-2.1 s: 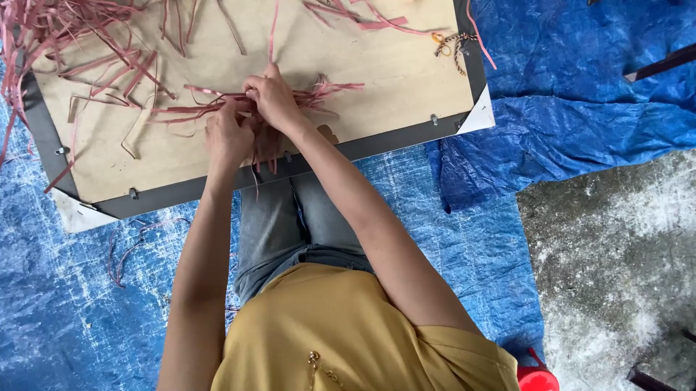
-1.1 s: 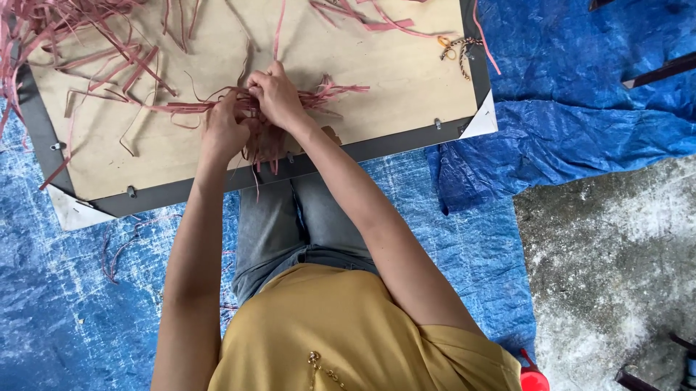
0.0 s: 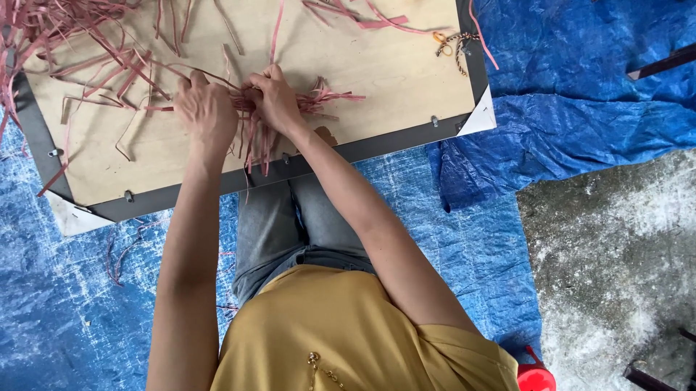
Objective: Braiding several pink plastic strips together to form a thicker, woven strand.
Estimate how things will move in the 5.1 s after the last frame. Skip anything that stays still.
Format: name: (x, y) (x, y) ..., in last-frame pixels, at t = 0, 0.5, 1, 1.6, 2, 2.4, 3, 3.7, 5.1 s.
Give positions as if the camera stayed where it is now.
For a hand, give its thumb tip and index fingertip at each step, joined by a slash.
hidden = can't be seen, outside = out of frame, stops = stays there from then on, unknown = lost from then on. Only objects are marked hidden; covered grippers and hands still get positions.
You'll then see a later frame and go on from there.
left hand: (218, 104)/(219, 102) (222, 106)/(218, 106) (220, 102)/(218, 111) (225, 107)/(238, 106) (231, 108)/(240, 105) (233, 102)/(235, 107) (217, 112)/(234, 106) (227, 103)/(236, 99) (227, 112)/(229, 115)

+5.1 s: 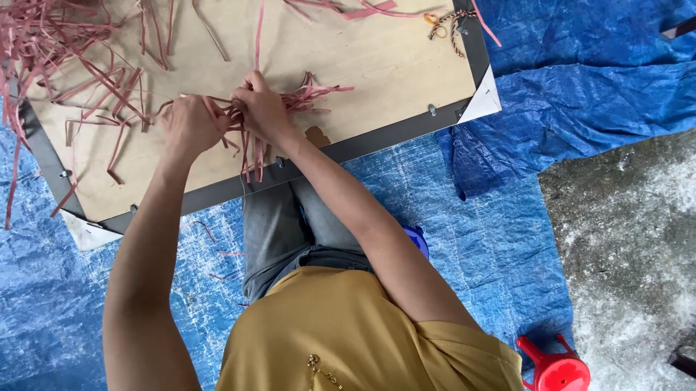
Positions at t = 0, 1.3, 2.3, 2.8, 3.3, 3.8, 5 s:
left hand: (214, 121)/(218, 124) (171, 121)/(168, 122) (228, 115)/(224, 114) (226, 126)/(221, 131) (260, 151)/(220, 145) (235, 141)/(210, 153) (237, 123)/(233, 116)

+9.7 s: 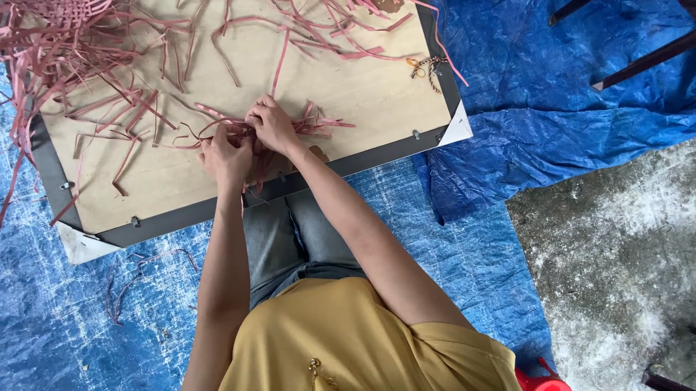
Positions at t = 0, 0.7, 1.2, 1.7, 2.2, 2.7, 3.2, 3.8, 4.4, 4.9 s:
left hand: (248, 142)/(240, 135) (249, 142)/(242, 134) (248, 138)/(244, 131) (233, 126)/(245, 125) (236, 138)/(239, 143) (224, 132)/(226, 140) (235, 117)/(228, 145) (232, 126)/(239, 135) (245, 135)/(233, 132) (231, 135)/(226, 137)

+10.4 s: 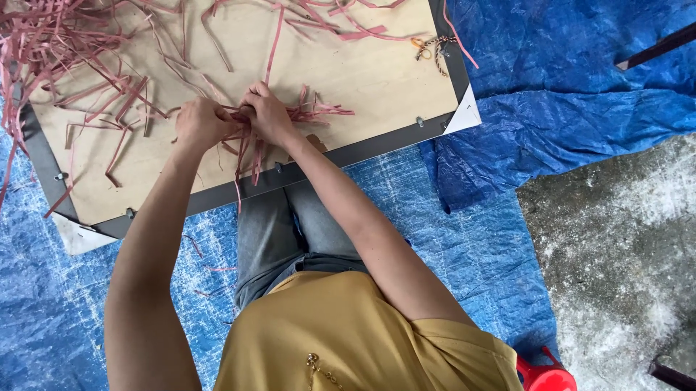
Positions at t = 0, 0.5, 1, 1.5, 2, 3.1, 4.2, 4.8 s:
left hand: (236, 128)/(235, 123) (237, 128)/(231, 123) (230, 126)/(228, 118) (231, 124)/(225, 113) (228, 127)/(229, 117) (222, 132)/(224, 115) (233, 119)/(234, 108) (221, 107)/(212, 108)
right hand: (239, 106)/(242, 109) (239, 107)/(242, 108) (240, 107)/(243, 109) (240, 117)/(238, 109) (249, 116)/(245, 112) (249, 109)/(245, 113) (232, 122)/(240, 103) (248, 127)/(241, 105)

